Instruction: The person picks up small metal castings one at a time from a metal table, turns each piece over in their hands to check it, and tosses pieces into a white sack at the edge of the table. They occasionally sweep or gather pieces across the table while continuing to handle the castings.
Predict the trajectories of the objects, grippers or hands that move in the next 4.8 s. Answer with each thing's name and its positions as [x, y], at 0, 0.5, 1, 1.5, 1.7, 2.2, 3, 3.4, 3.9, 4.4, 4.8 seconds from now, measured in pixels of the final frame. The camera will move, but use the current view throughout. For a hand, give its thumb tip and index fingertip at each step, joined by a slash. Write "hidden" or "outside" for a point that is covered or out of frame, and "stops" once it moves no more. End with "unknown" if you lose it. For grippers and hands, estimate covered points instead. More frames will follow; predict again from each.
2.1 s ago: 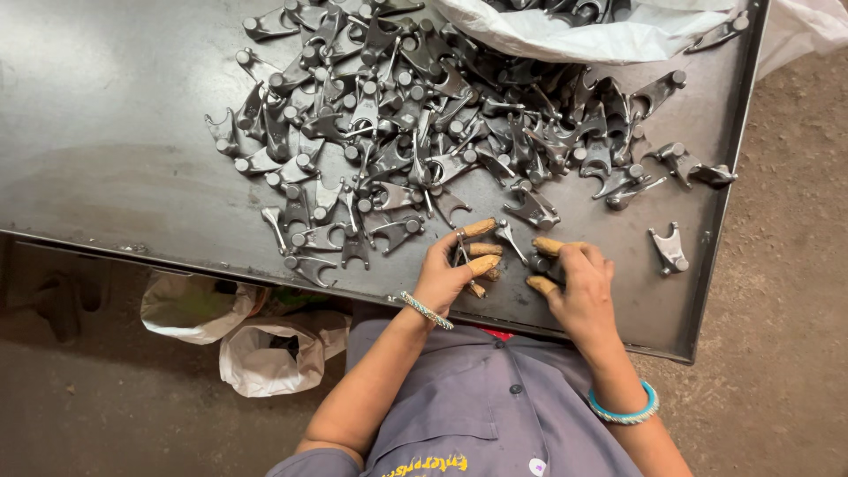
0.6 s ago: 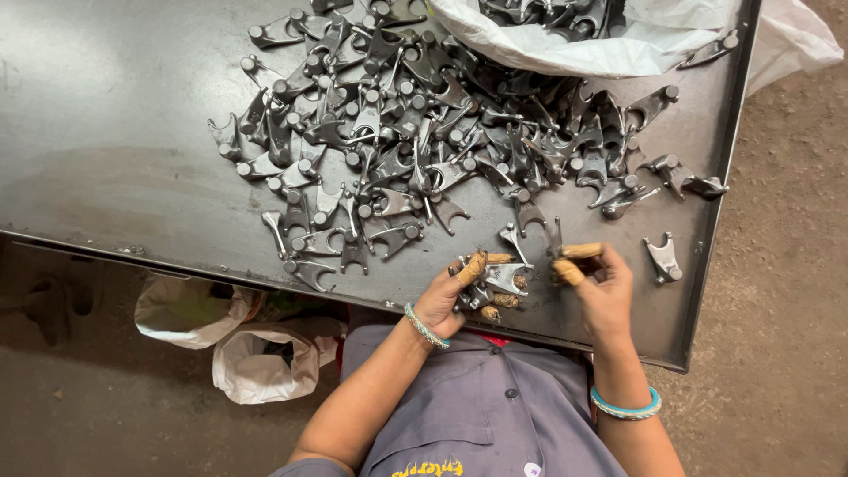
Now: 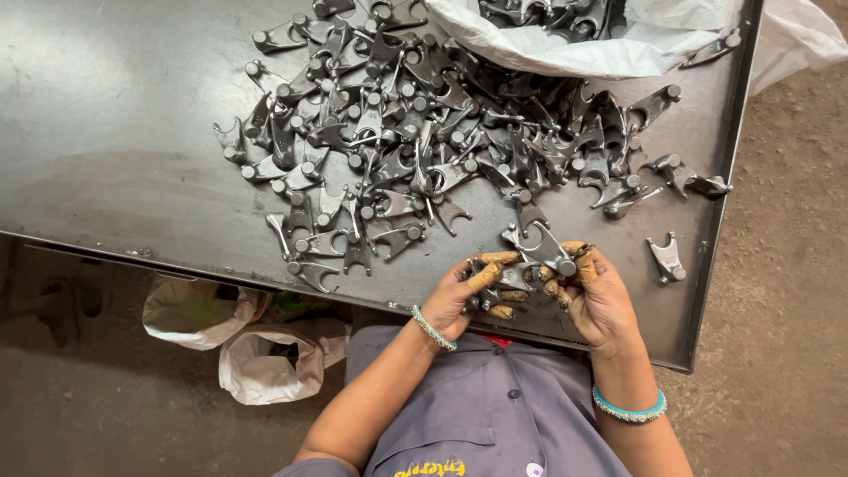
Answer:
bunch of metal fork castings: [496, 282] [496, 246] hidden hidden hidden hidden hidden hidden hidden hidden hidden
metal fork casting: [547, 250] [564, 255] [553, 256] [485, 262] [400, 274] [112, 304] hidden hidden hidden hidden hidden
metal fork casting: [529, 212] [529, 212] [529, 212] [529, 212] [529, 212] [516, 209] [497, 205] [496, 200] [523, 219] [527, 240] [515, 251]
left hand: [494, 269]/[506, 256] [489, 224]/[512, 212] [585, 0]/outside [468, 265]/[470, 255] [386, 277]/[387, 267] [101, 309]/[99, 315] [199, 361]/[203, 367] [276, 243]/[225, 222] [376, 244]/[342, 198] [423, 249]/[390, 223] [483, 227]/[466, 197]
right hand: [584, 255]/[565, 249] [599, 258]/[577, 253] [592, 266]/[573, 260] [513, 257]/[498, 248] [474, 259]/[477, 241] [492, 209]/[498, 188] [501, 217]/[501, 208] [492, 211]/[498, 188] [517, 225]/[519, 211] [548, 249]/[555, 222] [539, 252]/[544, 229]

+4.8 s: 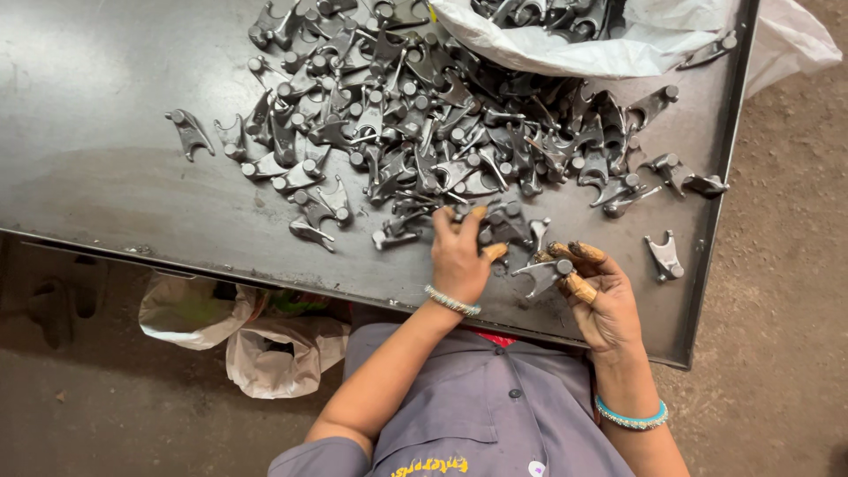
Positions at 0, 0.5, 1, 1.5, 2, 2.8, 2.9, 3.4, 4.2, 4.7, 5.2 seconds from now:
metal fork casting: [543, 276] [563, 252] [554, 254] [490, 269] [466, 249] [490, 262] [491, 267] hidden hidden hidden hidden
metal fork casting: [538, 235] [538, 235] [538, 235] [557, 253] [561, 254] [551, 255] [536, 264] [322, 296] hidden hidden hidden
metal fork casting: hidden hidden hidden hidden hidden hidden hidden hidden [474, 243] [521, 253] [476, 272]
left hand: [504, 246]/[483, 208] [540, 258]/[539, 240] [526, 249]/[529, 243] [487, 240]/[503, 243] [490, 248]/[482, 220] [523, 269]/[513, 240] [521, 271]/[515, 249] [309, 293]/[305, 288] [164, 335]/[169, 345] [392, 237]/[406, 240] [471, 240]/[488, 251]
right hand: [575, 278]/[580, 249] [588, 253]/[584, 228] [580, 263]/[567, 251] [562, 266]/[576, 229] [556, 273]/[581, 233] [554, 276]/[586, 244] [537, 283]/[564, 251] [481, 241]/[487, 206] [470, 250]/[484, 232] [544, 249]/[542, 225] [515, 235]/[514, 214]

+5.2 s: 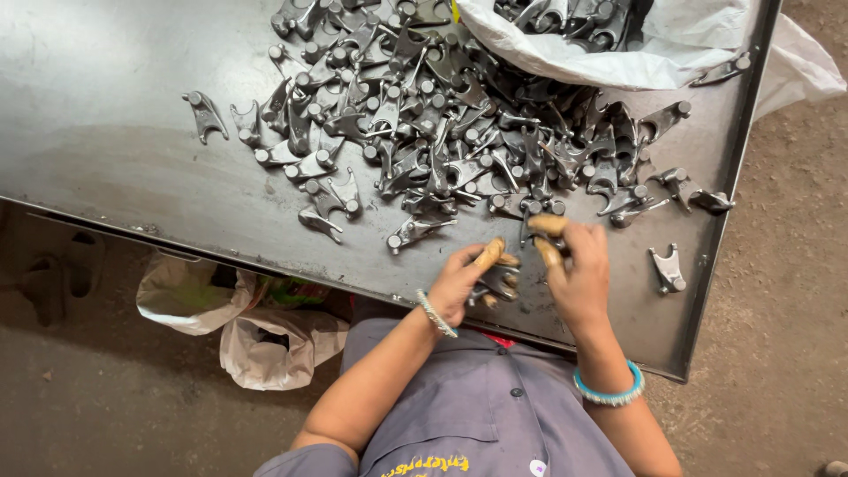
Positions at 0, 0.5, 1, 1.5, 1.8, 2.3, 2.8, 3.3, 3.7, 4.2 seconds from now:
metal fork casting: [496, 281] [371, 247] [415, 252] [494, 263] [514, 274] hidden hidden hidden hidden hidden
metal fork casting: [530, 225] [517, 265] [532, 258] [564, 258] [551, 258] [506, 285] [493, 285] [492, 291] stops
metal fork casting: [555, 217] [555, 217] [555, 217] [555, 217] [555, 217] [564, 218] [568, 260] [514, 261] [496, 288] [494, 290]
metal fork casting: hidden hidden hidden [514, 224] [514, 224] [514, 224] [514, 224] [514, 224] [515, 241] [553, 246]
left hand: [494, 249]/[509, 261] [399, 240]/[378, 209] [446, 251]/[429, 225] [518, 258]/[514, 243] [513, 240]/[531, 249] [481, 239]/[520, 271] [477, 240]/[527, 257] [475, 247]/[520, 262] [461, 246]/[497, 264] [469, 249]/[509, 262]
right hand: [539, 247]/[539, 226] [520, 271]/[535, 235] [538, 272]/[545, 257] [599, 260]/[576, 259] [581, 266]/[566, 258] [547, 219]/[570, 202] [592, 254]/[595, 232] [540, 250]/[541, 232] [523, 259]/[527, 242] [585, 246]/[570, 247]

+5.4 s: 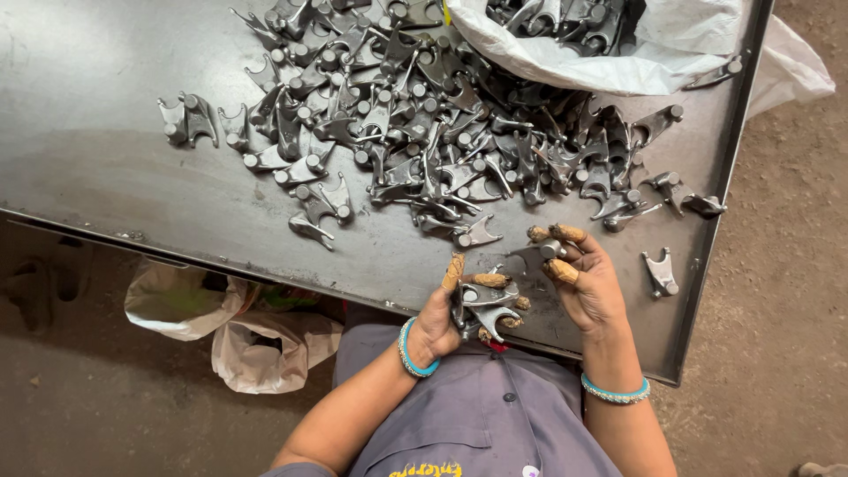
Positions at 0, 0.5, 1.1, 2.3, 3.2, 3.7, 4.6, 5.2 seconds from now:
metal fork casting: [480, 307] [480, 311] [481, 311] [601, 122] hidden hidden hidden hidden
metal fork casting: [492, 317] [492, 320] [493, 320] [617, 119] hidden hidden hidden hidden
metal fork casting: [535, 256] [545, 262] [557, 268] hidden hidden hidden hidden hidden
metal fork casting: hidden hidden hidden hidden [494, 248] [544, 265] [543, 262] [533, 290]
left hand: [455, 271]/[499, 279] [456, 274]/[501, 282] [456, 272]/[503, 283] [555, 49]/[623, 54] [417, 233]/[401, 157] [451, 239]/[438, 179] [494, 278]/[481, 218] [522, 253]/[545, 266]
right hand: [554, 263]/[560, 230] [563, 271]/[560, 233] [558, 283]/[568, 240] [621, 265]/[657, 216] [489, 275]/[478, 250] [538, 279]/[555, 257] [569, 266]/[571, 238] [564, 288]/[571, 262]

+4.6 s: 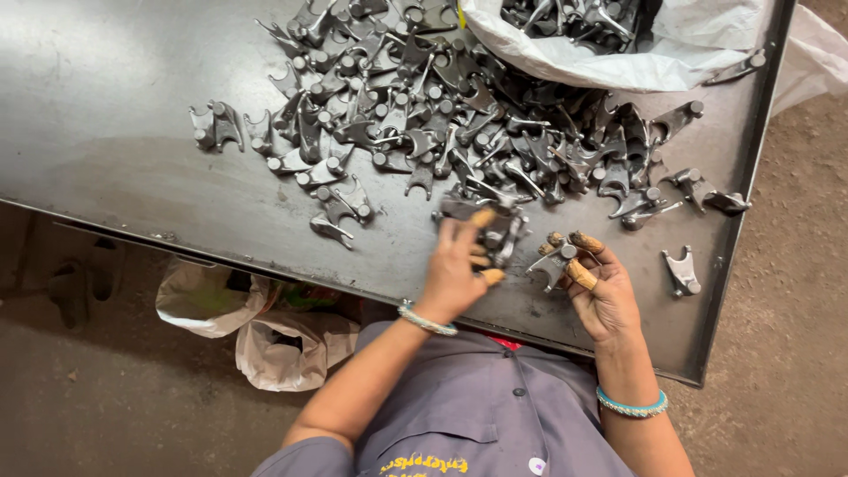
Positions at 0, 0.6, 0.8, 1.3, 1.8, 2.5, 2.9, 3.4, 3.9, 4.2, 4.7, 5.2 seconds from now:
metal fork casting: [553, 262] [542, 291] [510, 297] [499, 287] [497, 284] [507, 282] [507, 284] [496, 289] [502, 292] [513, 295] [480, 283] [467, 276]
metal fork casting: hidden [583, 252] [578, 261] [575, 269] [540, 277] [542, 282] [547, 284] [559, 275] [562, 269] [540, 287] [489, 274] [475, 266]
metal fork casting: hidden hidden hidden hidden hidden hidden hidden [542, 233] [542, 233] [542, 233] [553, 258] [563, 263]
left hand: [502, 278]/[488, 219] [530, 254]/[554, 267] [509, 251]/[529, 267] [528, 279]/[527, 258] [531, 288]/[533, 262] [535, 286]/[532, 272] [538, 288]/[534, 272] [509, 248]/[525, 248] [513, 252]/[531, 259] [510, 255]/[534, 259] [499, 250]/[509, 238] [495, 251]/[483, 215]
right hand: [579, 266]/[581, 238] [573, 288]/[580, 262] [562, 278]/[583, 253] [561, 280]/[594, 274] [546, 296]/[574, 280] [543, 299]/[568, 280] [548, 300]/[572, 279] [553, 293]/[579, 274] [593, 279]/[578, 273] [564, 286]/[559, 272] [559, 267]/[573, 237] [560, 281]/[589, 242]

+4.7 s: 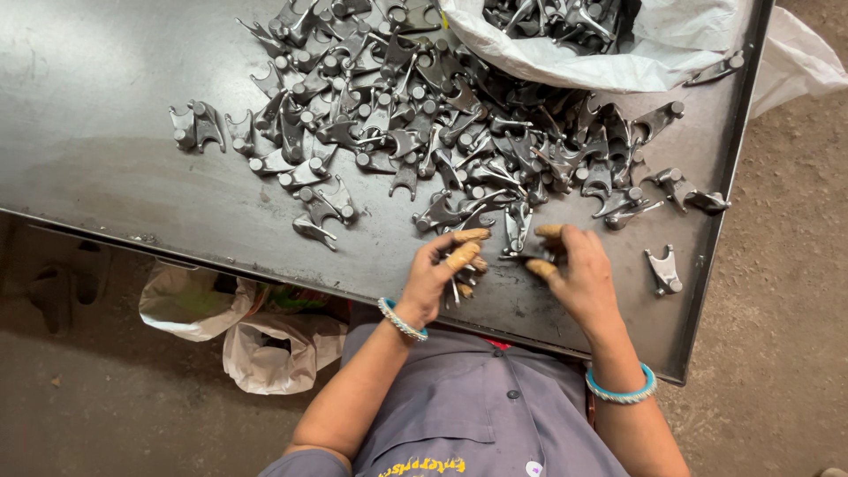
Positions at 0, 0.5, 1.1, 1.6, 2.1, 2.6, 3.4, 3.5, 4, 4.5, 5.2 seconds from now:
metal fork casting: [453, 281] [440, 275] [446, 280] [484, 297] [481, 302] [410, 299] [161, 318] [178, 299] [390, 256] [448, 268] [431, 280]
metal fork casting: [462, 272] [448, 264] [456, 270] [492, 283] [490, 291] hidden hidden hidden hidden hidden hidden
metal fork casting: [527, 256] [536, 260] [554, 272] [558, 266] [546, 271] [449, 262] hidden hidden hidden hidden hidden
metal fork casting: [517, 227] [517, 227] [517, 227] [517, 227] [517, 227] [517, 227] [506, 224] [499, 233] [522, 263] [555, 262] [446, 269]
metal fork casting: hidden hidden hidden hidden hidden hidden hidden hidden [434, 211] [490, 240] [492, 247]
left hand: [472, 248]/[483, 235] [468, 249]/[457, 213] [474, 254]/[470, 217] [494, 259]/[518, 253] [505, 273]/[513, 264] [428, 264]/[431, 268] [113, 299]/[122, 288] [143, 269]/[150, 260] [415, 234]/[412, 204] [468, 261]/[467, 236] [435, 237]/[459, 250]
right hand: [534, 265]/[547, 234] [534, 278]/[562, 238] [548, 293]/[582, 268] [583, 273]/[566, 267] [574, 274]/[555, 271] [509, 266]/[528, 238] [491, 238]/[514, 229] [487, 246]/[513, 231] [516, 279]/[548, 259] [578, 262]/[573, 250] [510, 253]/[523, 233]

